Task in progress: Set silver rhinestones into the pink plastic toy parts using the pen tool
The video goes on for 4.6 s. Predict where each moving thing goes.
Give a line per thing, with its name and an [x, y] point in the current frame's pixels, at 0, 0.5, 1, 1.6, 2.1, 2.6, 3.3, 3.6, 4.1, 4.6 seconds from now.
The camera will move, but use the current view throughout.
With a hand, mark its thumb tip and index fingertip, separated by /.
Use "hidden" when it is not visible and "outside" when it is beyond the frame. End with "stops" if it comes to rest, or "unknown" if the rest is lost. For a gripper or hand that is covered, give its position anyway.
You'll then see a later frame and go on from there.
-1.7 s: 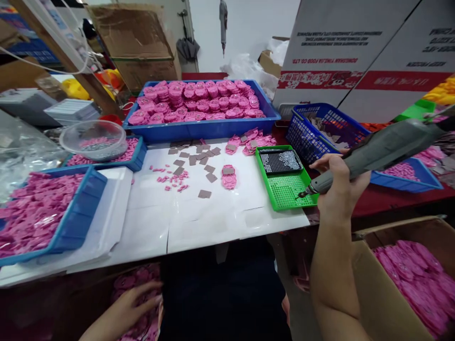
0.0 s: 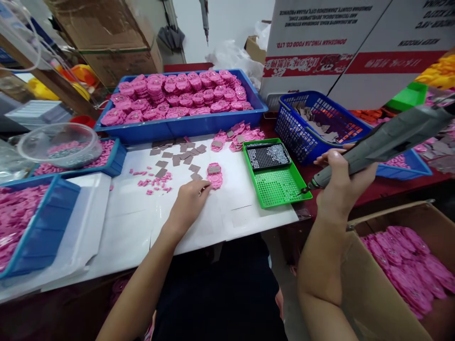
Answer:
grey electric screwdriver pen tool: [384, 142] [372, 142] [370, 146] [369, 148] [360, 147] [347, 147] [360, 146] [359, 145] [349, 146] [344, 147]
pink plastic toy shell: [215, 176] [215, 176] [215, 176] [215, 176] [212, 175] [210, 174] [209, 187] [205, 192] [206, 196] [206, 196]
left hand: [210, 186]/[213, 187] [214, 185]/[216, 187] [220, 188]/[219, 192] [218, 188]/[218, 188] [222, 187]/[221, 188] [223, 186]/[224, 188] [211, 186]/[220, 190] [210, 182]/[216, 187] [209, 189]/[214, 194] [212, 200]/[217, 195]
right hand: [332, 154]/[350, 147] [325, 150]/[341, 145] [322, 154]/[339, 147] [325, 154]/[341, 149] [321, 155]/[335, 149] [314, 152]/[326, 147] [315, 153]/[328, 146] [315, 151]/[327, 146] [314, 152]/[325, 147] [311, 151]/[324, 147]

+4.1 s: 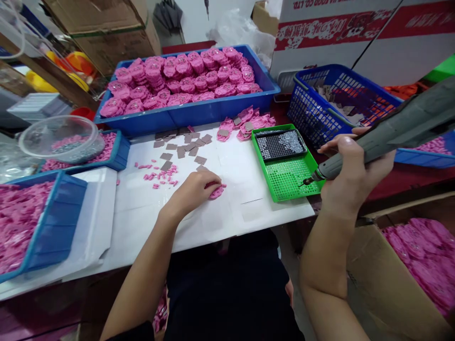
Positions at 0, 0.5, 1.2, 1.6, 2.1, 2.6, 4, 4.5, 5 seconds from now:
grey electric screwdriver pen tool: [395, 130] [388, 132] [359, 148] [366, 149] [376, 150] [425, 127] [379, 124] [357, 135] [339, 144]
small pink plastic cover piece: hidden hidden hidden hidden hidden outside [186, 194] [182, 220] [187, 221]
left hand: [217, 183]/[223, 189] [221, 194]/[226, 189] [222, 189]/[226, 185] [223, 185]/[226, 179] [62, 222]/[63, 208] [11, 238]/[12, 243] [190, 196]/[196, 193] [183, 228]/[183, 209] [191, 224]/[189, 210]

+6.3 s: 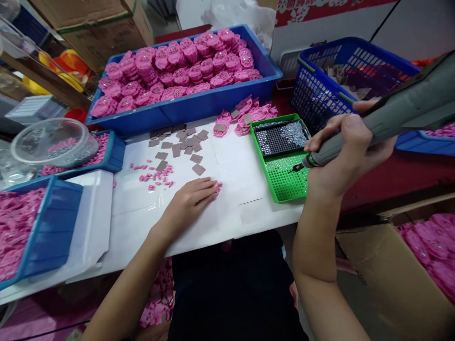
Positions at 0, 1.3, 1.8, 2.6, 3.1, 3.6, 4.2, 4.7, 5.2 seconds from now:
grey electric screwdriver pen tool: [387, 118] [341, 94] [407, 117] [334, 171] [315, 168] [339, 135] [362, 104] [353, 98] [414, 170]
pink plastic toy shell: [209, 190] [218, 210] [239, 212] [245, 219] [244, 220] [247, 221] [246, 214] [248, 219] [247, 219]
left hand: [214, 195]/[221, 190] [231, 220]/[241, 210] [247, 226]/[259, 215] [255, 219]/[251, 208] [248, 217]/[253, 212] [254, 220]/[253, 202] [252, 217]/[255, 208] [256, 221]/[255, 207] [252, 217]/[254, 210]
right hand: [343, 120]/[356, 108] [292, 120]/[299, 127] [324, 118]/[325, 125] [257, 188]/[266, 181] [240, 194]/[250, 185] unknown

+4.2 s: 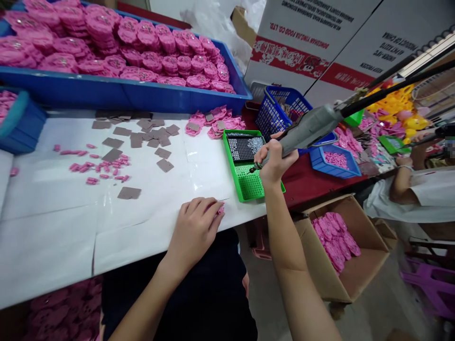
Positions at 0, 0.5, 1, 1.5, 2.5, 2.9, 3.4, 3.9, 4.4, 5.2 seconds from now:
grey electric screwdriver pen tool: [304, 133] [300, 127] [329, 172] [285, 176] [294, 178] [292, 179] [293, 182] [292, 182] [289, 169] [312, 172]
left hand: [221, 212]/[224, 203] [224, 215]/[223, 203] [220, 212]/[222, 206] [219, 211]/[222, 206] [220, 211]/[220, 212] [218, 211]/[220, 212] [218, 212]/[220, 212] [224, 216]/[220, 203] stops
right hand: [272, 136]/[273, 137] [267, 136]/[271, 140] [268, 169]/[271, 165] [239, 183]/[243, 178] [244, 185]/[245, 179] [246, 185]/[245, 183] [247, 185]/[248, 180] [241, 183]/[245, 179] [240, 175]/[245, 172] [265, 173]/[265, 168]

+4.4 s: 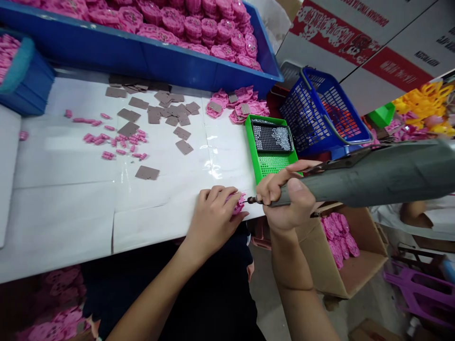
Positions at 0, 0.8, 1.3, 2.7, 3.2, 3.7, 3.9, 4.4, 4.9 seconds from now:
grey electric screwdriver pen tool: [366, 177] [391, 182] [428, 181] [429, 180] [453, 172] [441, 180] [432, 178] [417, 176] [367, 126]
pink plastic toy shell: [235, 204] [236, 202] [230, 212] [202, 261] hidden hidden hidden hidden hidden
pink plastic toy shell: [217, 104] [217, 104] [217, 104] [217, 104] [217, 104] [217, 104] [217, 104] [215, 108] [216, 197]
left hand: [243, 209]/[243, 197] [243, 206]/[240, 195] [247, 214]/[236, 207] [203, 262]/[211, 261] unknown
right hand: [291, 175]/[293, 170] [320, 175]/[316, 169] [361, 171]/[351, 171] [363, 172]/[356, 171] [376, 167]/[366, 167] [375, 167]/[367, 167] [373, 166]/[366, 164] [361, 170]/[358, 168] [328, 128]/[324, 131]

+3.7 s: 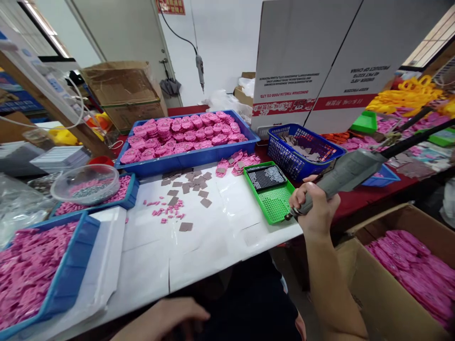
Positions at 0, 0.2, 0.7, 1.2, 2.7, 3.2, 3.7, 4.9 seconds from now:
grey electric screwdriver pen tool: [343, 177] [338, 178] [339, 178] [304, 156] [284, 192] [268, 191] [312, 177] [294, 157]
pink plastic toy shell: [223, 168] [223, 168] [217, 170] [232, 237] [246, 236] [247, 239] [251, 236] [249, 240]
left hand: [206, 314]/[217, 294] [227, 196]/[223, 190] [221, 176]/[213, 167] [237, 244]/[234, 225] [248, 237]/[249, 232] stops
right hand: [307, 181]/[307, 181] [304, 181]/[305, 180] [306, 184]/[307, 183] [282, 164]/[283, 165] [254, 203]/[258, 200] [238, 207]/[245, 204] [277, 183]/[279, 181] [275, 162]/[278, 164]

